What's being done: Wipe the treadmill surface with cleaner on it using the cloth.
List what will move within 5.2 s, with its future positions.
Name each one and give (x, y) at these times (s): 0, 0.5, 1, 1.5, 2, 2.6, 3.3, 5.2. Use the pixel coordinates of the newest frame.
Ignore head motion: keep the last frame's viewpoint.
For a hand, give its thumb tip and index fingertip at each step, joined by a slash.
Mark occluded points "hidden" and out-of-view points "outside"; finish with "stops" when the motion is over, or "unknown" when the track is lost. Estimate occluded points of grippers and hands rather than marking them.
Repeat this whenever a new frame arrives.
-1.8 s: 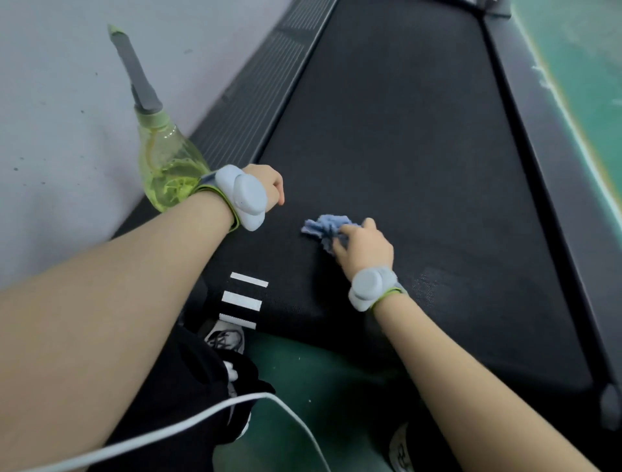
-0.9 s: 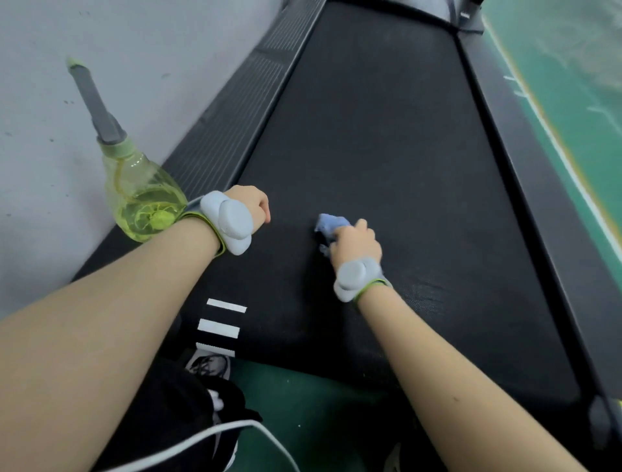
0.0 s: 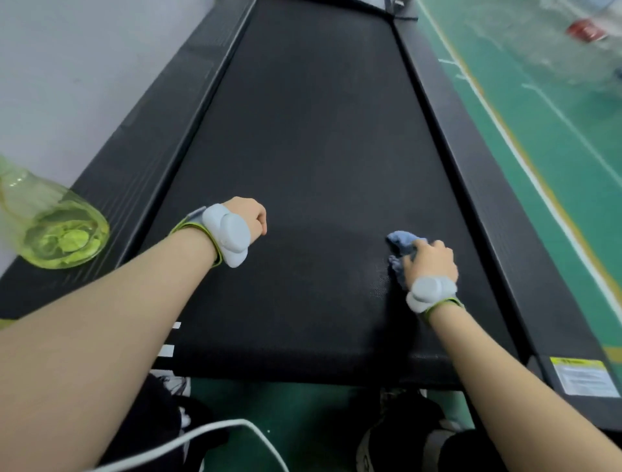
blue cloth: (404, 251) (349, 237) (459, 262) (403, 264) (291, 267) (405, 269) (489, 285) (142, 221)
left hand: (247, 219)/(265, 226) (279, 223)/(294, 231) (276, 225)/(289, 234) (273, 222)/(286, 233) (263, 273)/(268, 230) (299, 322)/(307, 236) (312, 332)/(324, 240) unknown
right hand: (412, 254)/(418, 247) (339, 237)/(350, 236) (461, 259)/(467, 266) (410, 255)/(418, 255) (294, 266)/(299, 257) (408, 272)/(414, 270) (492, 294)/(491, 287) (151, 234)/(154, 217)

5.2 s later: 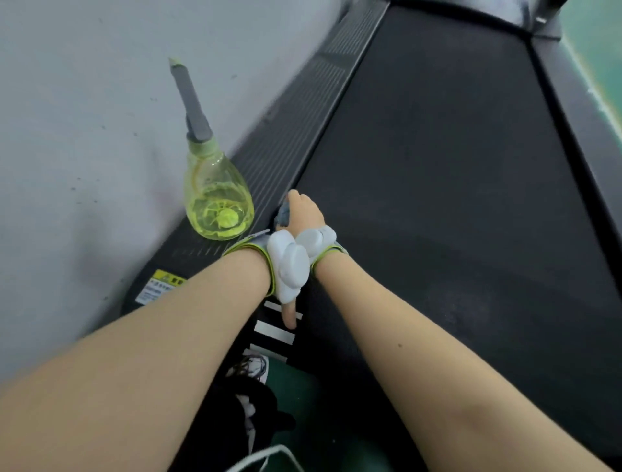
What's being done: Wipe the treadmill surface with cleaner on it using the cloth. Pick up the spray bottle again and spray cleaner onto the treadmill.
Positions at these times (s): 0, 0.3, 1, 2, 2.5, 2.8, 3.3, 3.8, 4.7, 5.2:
blue cloth: (285, 212) (283, 217) (487, 263) outside stops
green spray bottle: (214, 180) (214, 180) (214, 180) (214, 180) (214, 180) (262, 186) (445, 272) (491, 296) (389, 252) (225, 185)
right hand: (283, 224)/(289, 210) (287, 231)/(282, 221) (486, 259)/(495, 251) (499, 236)/(527, 230) (169, 165)/(200, 107) (246, 131)/(247, 129) (406, 210)/(407, 196) (485, 229)/(490, 224) (383, 185)/(377, 181) (182, 123)/(213, 122)

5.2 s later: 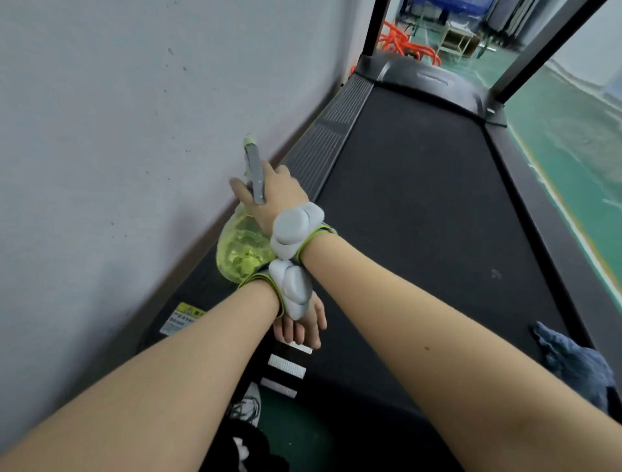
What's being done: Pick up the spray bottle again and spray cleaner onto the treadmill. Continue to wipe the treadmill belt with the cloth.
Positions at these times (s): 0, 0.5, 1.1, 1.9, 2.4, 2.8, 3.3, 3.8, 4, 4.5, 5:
blue cloth: (575, 362) (575, 362) (575, 362) (575, 362) (575, 362) (575, 362) (575, 362) (593, 433) (543, 410) (360, 275) (293, 300)
right hand: (232, 179)/(252, 179) (308, 233)/(318, 216) (489, 335)/(499, 316) (489, 347)/(500, 325) (494, 369)/(505, 344) (503, 397)/(511, 369) (507, 426)/(514, 393) (598, 458)/(598, 430) (566, 424)/(562, 392) (373, 269)/(374, 260) (289, 315)/(290, 295)

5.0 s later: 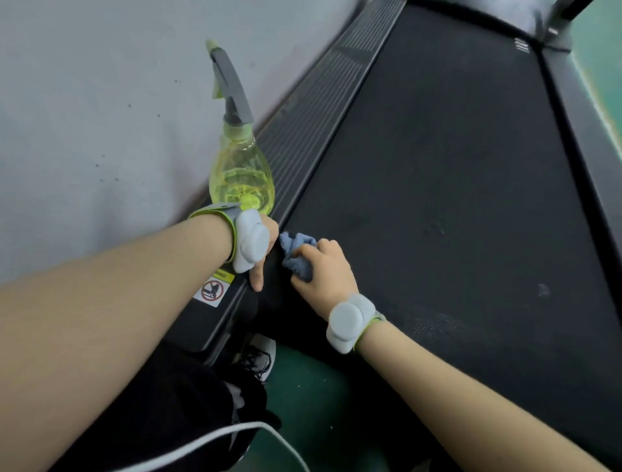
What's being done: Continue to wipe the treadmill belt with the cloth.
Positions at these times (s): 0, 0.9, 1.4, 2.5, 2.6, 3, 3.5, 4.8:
blue cloth: (299, 253) (292, 238) (290, 253) (354, 196) (354, 199) (352, 240) (368, 242) (410, 207)
left hand: (266, 283)/(255, 257) (270, 286)/(252, 252) (270, 272)/(269, 247) (279, 281)/(280, 267) (283, 279)/(284, 262) (293, 285)/(292, 268) (292, 280)/(297, 260) (334, 292)/(337, 268)
right hand: (293, 269)/(296, 248) (295, 240)/(295, 222) (281, 265)/(291, 247) (361, 194)/(369, 191) (358, 200)/(368, 201) (352, 249)/(360, 248) (367, 254)/(369, 250) (412, 202)/(418, 199)

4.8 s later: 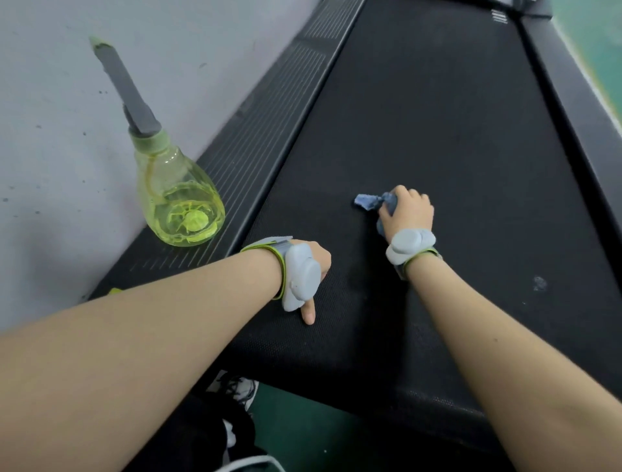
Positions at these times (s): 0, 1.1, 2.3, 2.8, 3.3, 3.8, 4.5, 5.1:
blue cloth: (381, 206) (410, 294) (428, 208) (393, 287) (442, 249) (452, 247) (331, 240) (458, 266)
left hand: (305, 310)/(302, 285) (352, 314)/(340, 289) (347, 302)/(353, 285) (353, 311)/(344, 289) (336, 295)/(340, 286) (381, 327)/(354, 296) (303, 291)/(292, 263) (315, 305)/(300, 271)
right hand: (386, 199)/(393, 196) (406, 302)/(417, 310) (434, 200)/(441, 203) (389, 294)/(400, 293) (446, 247)/(452, 250) (457, 244)/(465, 246) (318, 251)/(335, 229) (457, 262)/(467, 263)

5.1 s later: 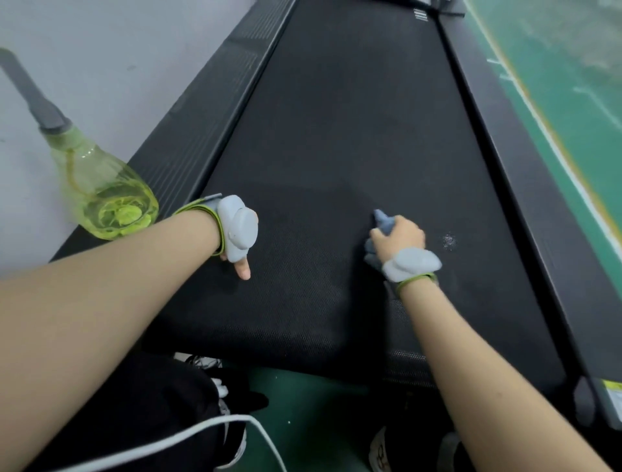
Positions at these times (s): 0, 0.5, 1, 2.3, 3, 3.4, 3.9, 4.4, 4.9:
blue cloth: (380, 234) (432, 236) (391, 212) (417, 210) (434, 204) (387, 189) (500, 222) (411, 209) (411, 230)
left hand: (251, 280)/(233, 250) (336, 274)/(321, 248) (363, 278)/(352, 248) (360, 278)/(351, 250) (358, 279)/(349, 251) (355, 279)/(348, 252) (357, 279)/(349, 249) (348, 269)/(347, 246) (347, 265)/(349, 254)
right hand: (378, 229)/(388, 230) (440, 236)/(448, 228) (391, 218)/(397, 213) (415, 204)/(445, 203) (444, 200)/(466, 178) (386, 198)/(383, 185) (504, 233)/(499, 222) (419, 214)/(412, 199) (418, 233)/(409, 220)

